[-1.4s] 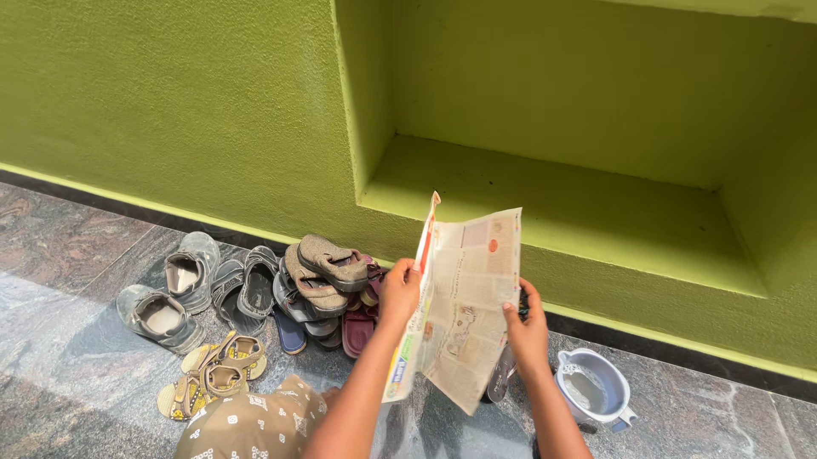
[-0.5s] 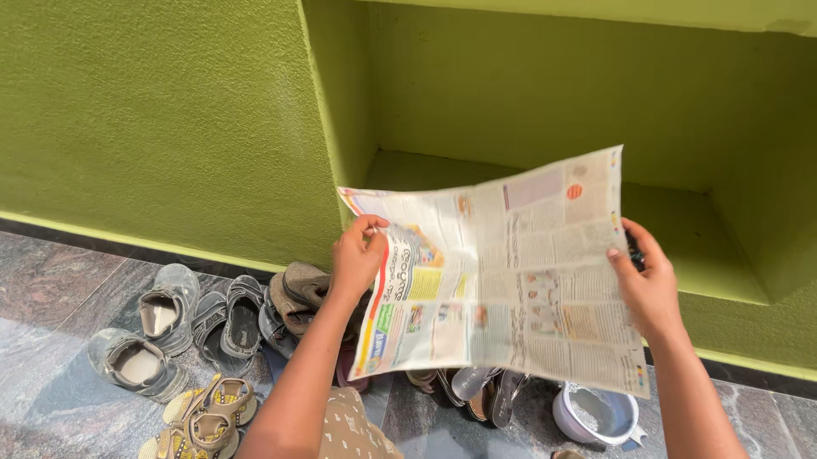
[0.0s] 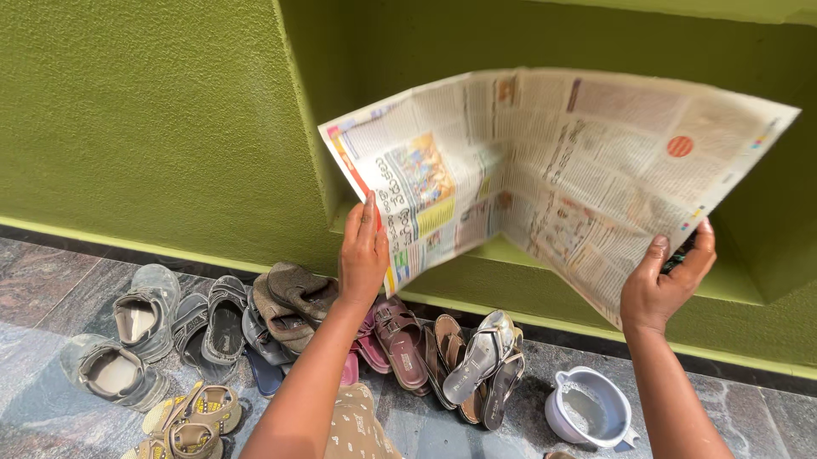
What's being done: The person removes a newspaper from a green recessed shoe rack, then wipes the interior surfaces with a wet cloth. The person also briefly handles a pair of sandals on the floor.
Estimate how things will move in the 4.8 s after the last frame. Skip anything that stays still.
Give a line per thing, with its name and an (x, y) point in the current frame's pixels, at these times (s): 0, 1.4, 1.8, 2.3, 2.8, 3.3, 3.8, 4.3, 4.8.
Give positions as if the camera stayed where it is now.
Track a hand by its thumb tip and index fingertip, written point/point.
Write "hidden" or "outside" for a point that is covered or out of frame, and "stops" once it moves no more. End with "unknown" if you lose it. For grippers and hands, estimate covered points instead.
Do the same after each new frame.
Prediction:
printed newspaper sheet: (523, 179) (529, 152) (521, 147) (380, 207) outside outside outside stops
dark patterned cloth: (677, 255) (667, 246) hidden hidden hidden (210, 426) (231, 294) (451, 256) (405, 363)
left hand: (384, 228)/(370, 192) (367, 202)/(341, 165) (395, 198)/(372, 153) (380, 245)/(333, 186) outside outside/(168, 449) (226, 314)/(243, 313) (433, 257)/(419, 264) (387, 360)/(382, 364)
right hand: (661, 242)/(698, 226) (654, 226)/(683, 215) (621, 218)/(642, 203) (374, 270)/(378, 238) (22, 417)/outside (196, 443)/(204, 416) (224, 304)/(243, 289) (479, 247)/(492, 250) (432, 341)/(439, 343)

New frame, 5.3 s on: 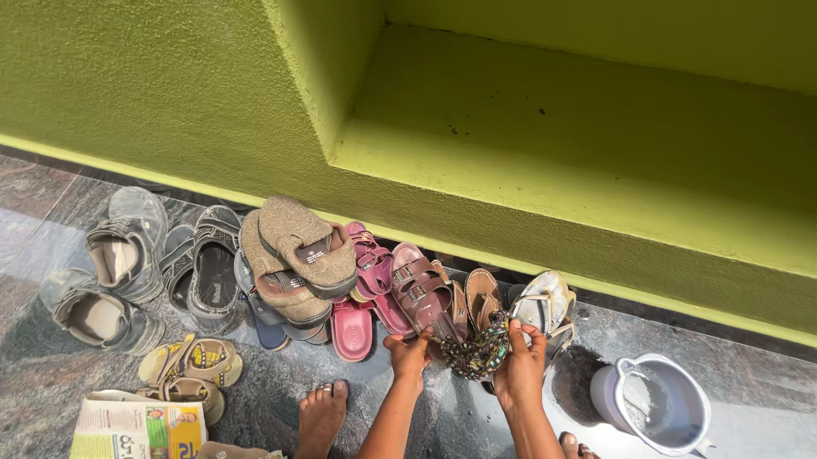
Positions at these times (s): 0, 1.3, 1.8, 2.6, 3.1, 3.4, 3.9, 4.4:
dark patterned cloth: (475, 352) (431, 390) outside (472, 391) (450, 422) (558, 320) (542, 379) (485, 439)
maroon two-buckle sandal: (424, 296) (407, 361) (416, 373) (457, 398) (440, 383) (481, 445) outside outside
left hand: (428, 327)/(411, 333) (361, 385)/(401, 368) (376, 392)/(419, 389) (440, 416)/(438, 365) (424, 418)/(422, 369) outside/(451, 414) outside/(440, 390) outside/(447, 423)
right hand: (516, 326)/(521, 328) (414, 456)/(390, 424) outside (475, 434)/(464, 390) outside/(433, 425) (564, 352)/(565, 321) (527, 406)/(547, 356) (491, 456)/(495, 444)

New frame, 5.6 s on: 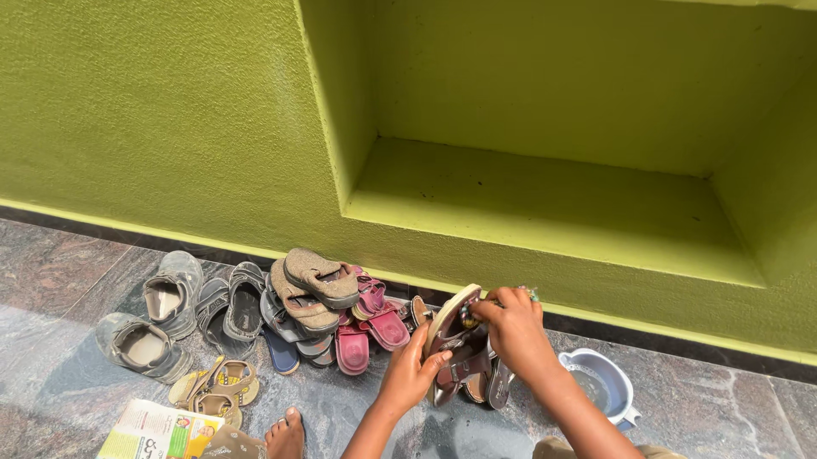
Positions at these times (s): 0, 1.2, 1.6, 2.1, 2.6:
dark patterned cloth: (477, 311) (497, 291) (481, 291) (443, 314) (483, 308)
maroon two-buckle sandal: (457, 342) (443, 351) (446, 348) (437, 346) (426, 337)
left hand: (447, 354)/(431, 323) (434, 352)/(422, 323) (431, 345)/(424, 319) (425, 339)/(421, 318) (398, 322)/(398, 307)
right hand: (486, 322)/(474, 310) (500, 309)/(499, 294) (483, 314)/(483, 299) (452, 339)/(447, 324) (479, 308)/(481, 291)

